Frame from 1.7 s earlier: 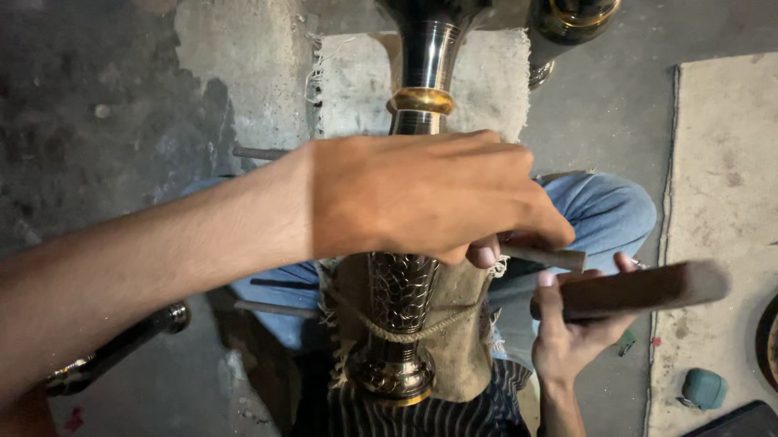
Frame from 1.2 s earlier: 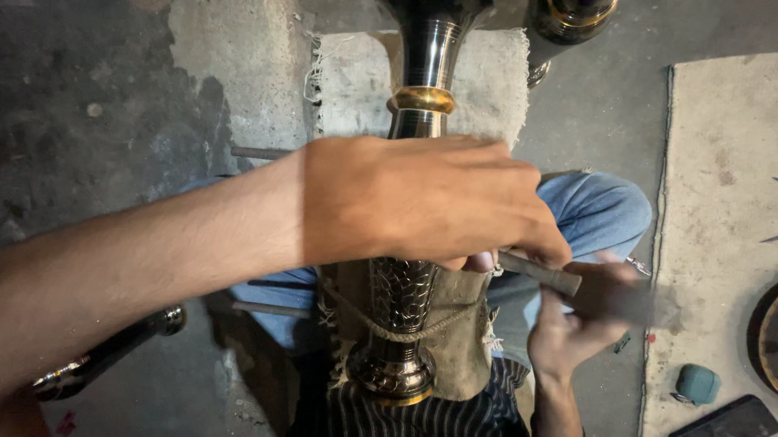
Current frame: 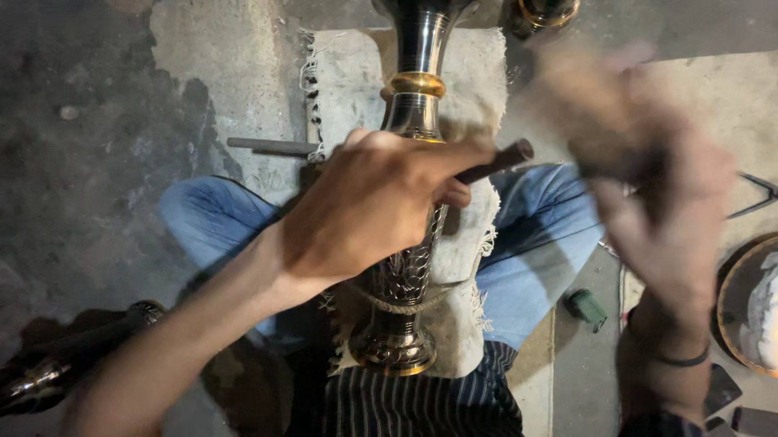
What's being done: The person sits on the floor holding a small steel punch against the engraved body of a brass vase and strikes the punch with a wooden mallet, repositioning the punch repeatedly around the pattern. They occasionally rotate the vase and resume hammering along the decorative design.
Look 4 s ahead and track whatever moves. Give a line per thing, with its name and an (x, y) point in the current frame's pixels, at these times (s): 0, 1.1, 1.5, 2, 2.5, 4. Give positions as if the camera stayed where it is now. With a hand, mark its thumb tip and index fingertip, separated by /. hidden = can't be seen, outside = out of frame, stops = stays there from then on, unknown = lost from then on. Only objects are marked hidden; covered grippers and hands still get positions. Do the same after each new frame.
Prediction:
small steel punch: (484, 168) hidden hidden (389, 140) (486, 169) (447, 150)
wooden mallet stick: (602, 121) (312, 161) (485, 123) (594, 170) (642, 187) (625, 171)
left hand: (435, 163)/(488, 155) (411, 192)/(418, 188) (417, 197)/(408, 185) (400, 165)/(406, 146) (450, 171)/(493, 156) (439, 176)/(459, 150)
right hand: (599, 155)/(648, 117) (528, 123)/(437, 89) (592, 139)/(516, 85) (539, 193)/(570, 176) (572, 189)/(611, 173) (559, 196)/(573, 199)

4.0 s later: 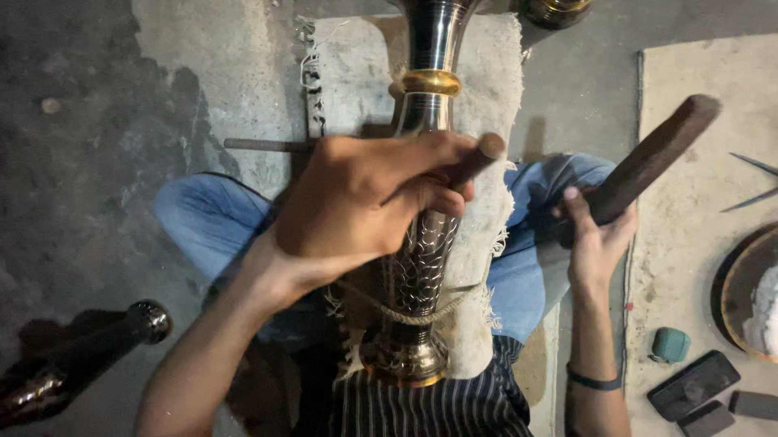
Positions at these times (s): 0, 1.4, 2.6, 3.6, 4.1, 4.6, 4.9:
small steel punch: (469, 164) (443, 173) (472, 173) (414, 151) (367, 222) (381, 230) (381, 223)
wooden mallet stick: (642, 166) (539, 101) (638, 165) (656, 136) (507, 59) (480, 70) (455, 80)
left hand: (459, 190)/(483, 164) (437, 193)/(450, 167) (450, 185)/(472, 169) (426, 186)/(425, 174) (402, 245)/(389, 230) (398, 238)/(392, 238) (396, 234)/(388, 236)
right hand: (572, 192)/(586, 195) (613, 150)/(612, 23) (574, 201)/(600, 176) (570, 172)/(627, 115) outside/(511, 25) (551, 37)/(552, 45) (521, 142)/(516, 123)

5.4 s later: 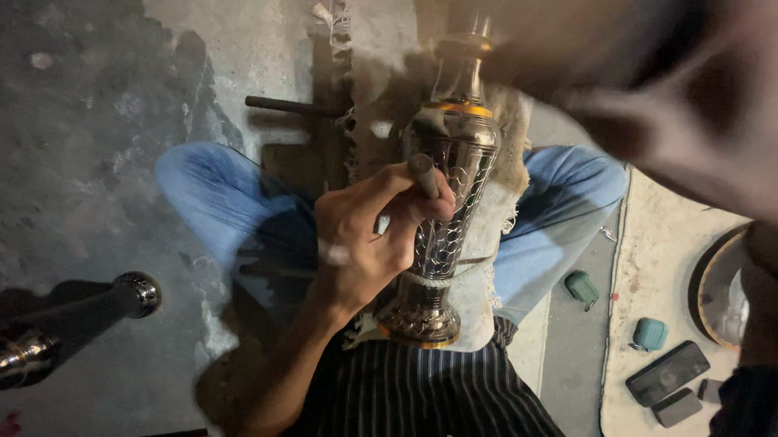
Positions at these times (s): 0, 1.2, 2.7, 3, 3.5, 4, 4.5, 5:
small steel punch: (427, 180) (410, 201) (517, 202) (535, 221) (510, 188) (478, 186) (492, 187) (517, 173)
wooden mallet stick: (571, 42) (437, 112) (700, 187) (691, 225) (614, 228) (663, 109) (553, 134) (728, 112)
left hand: (432, 195)/(439, 183) (437, 205)/(429, 204) (472, 193)/(520, 193) (475, 195)/(559, 197) (499, 200)/(525, 184) (470, 199)/(484, 179) (473, 203)/(488, 179) (465, 186)/(506, 173)
right hand: (541, 118)/(484, 54) (574, 132)/(537, 53) (631, 192)/(666, 201) (635, 206)/(663, 203) (562, 220)/(586, 213) (572, 163)/(619, 129) (635, 146)/(607, 56) (611, 165)/(679, 54)

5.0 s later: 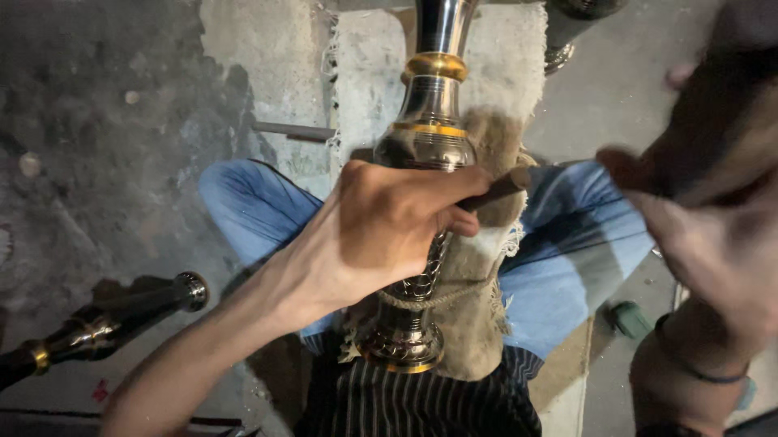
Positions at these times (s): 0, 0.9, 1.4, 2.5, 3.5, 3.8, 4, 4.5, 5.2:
small steel punch: (489, 193) (524, 247) (519, 273) (532, 238) (528, 249) (529, 260) (525, 264) (525, 247) (514, 237)
wooden mallet stick: (717, 121) (607, 249) (639, 285) (642, 243) (615, 254) (620, 259) (597, 282) (611, 252) (692, 231)
left hand: (433, 207)/(474, 193) (468, 219)/(559, 227) (481, 259)/(511, 265) (490, 245)/(552, 231) (464, 245)/(550, 237) (472, 255)/(556, 249) (474, 256)/(550, 257) (483, 218)/(555, 223) (450, 203)/(526, 206)
right hand: (583, 187)/(643, 54) (571, 235)/(661, 211) (578, 255)/(682, 253) (558, 253)/(596, 221) (553, 262)/(577, 255) (561, 259)/(600, 252) (546, 268)/(606, 256) (545, 266)/(608, 232) (611, 237)/(650, 229)

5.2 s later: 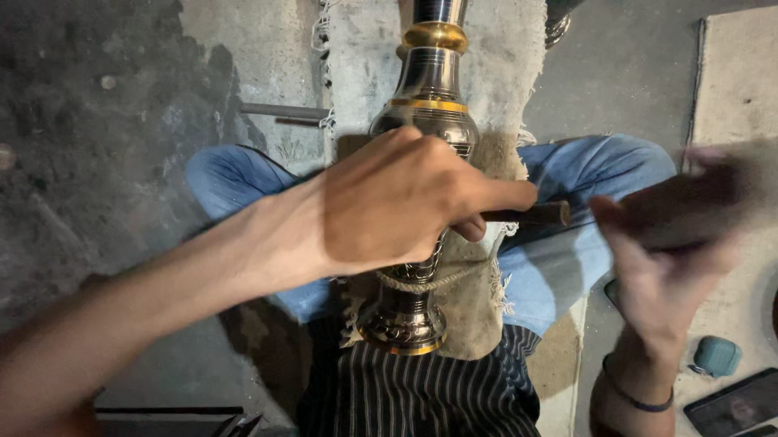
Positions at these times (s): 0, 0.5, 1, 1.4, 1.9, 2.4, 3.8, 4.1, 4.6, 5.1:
small steel punch: (520, 215) (501, 213) (469, 193) (473, 195) (520, 193) (533, 219) (445, 214) hidden hidden hidden
wooden mallet stick: (693, 204) (673, 198) (691, 156) (707, 166) (652, 182) (680, 244) (504, 143) (487, 181) (526, 201) (561, 201)
left hand: (455, 182)/(533, 183) (437, 194)/(520, 189) (453, 219)/(463, 188) (443, 208)/(474, 182) (454, 194)/(517, 192) (462, 209)/(555, 190) (423, 220)/(433, 218) (419, 233)/(437, 233) (433, 231)/(444, 235) (438, 236)/(450, 230)
right hand: (613, 213)/(651, 204) (610, 215)/(684, 168) (614, 188)/(639, 179) (631, 190)/(676, 105) (610, 202)/(696, 136) (587, 237)/(688, 216) (598, 158)/(567, 105) (606, 156)/(546, 99) (630, 172)/(605, 102) (621, 196)/(642, 132)

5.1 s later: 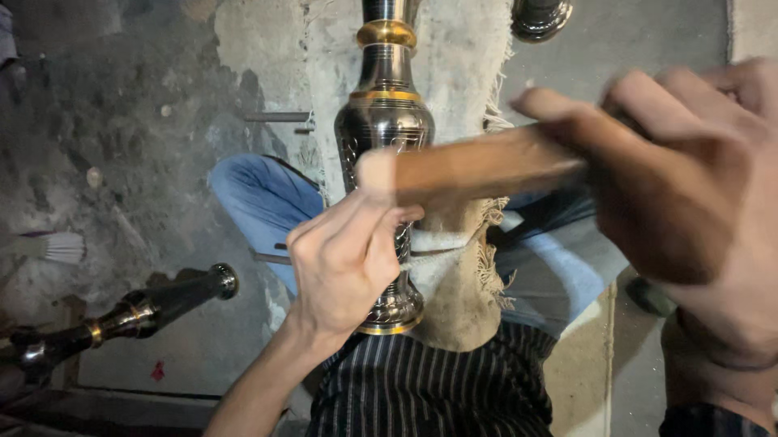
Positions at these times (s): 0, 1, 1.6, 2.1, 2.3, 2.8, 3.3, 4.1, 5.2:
small steel punch: hidden (475, 188) (470, 165) (421, 196) (427, 192) (432, 188) (443, 193) (413, 197) (345, 93)
wooden mallet stick: (492, 164) (645, 155) (615, 236) (614, 134) (542, 137) (535, 164) (638, 151) (567, 149) (647, 163)
left hand: (392, 209)/(399, 202) (408, 213)/(467, 176) (427, 175)/(486, 139) (405, 202)/(415, 199) (394, 207)/(406, 194) (403, 202)/(423, 177) (401, 206)/(430, 184) (388, 211)/(402, 195) (370, 122)/(354, 95)
right hand: (560, 157)/(549, 84) (559, 224)/(580, 158) (542, 245)/(586, 209) (535, 178)/(563, 152) (566, 158)/(588, 119) (583, 200)/(545, 122) (536, 193)/(563, 133) (584, 186)/(566, 110) (579, 175)/(609, 157)

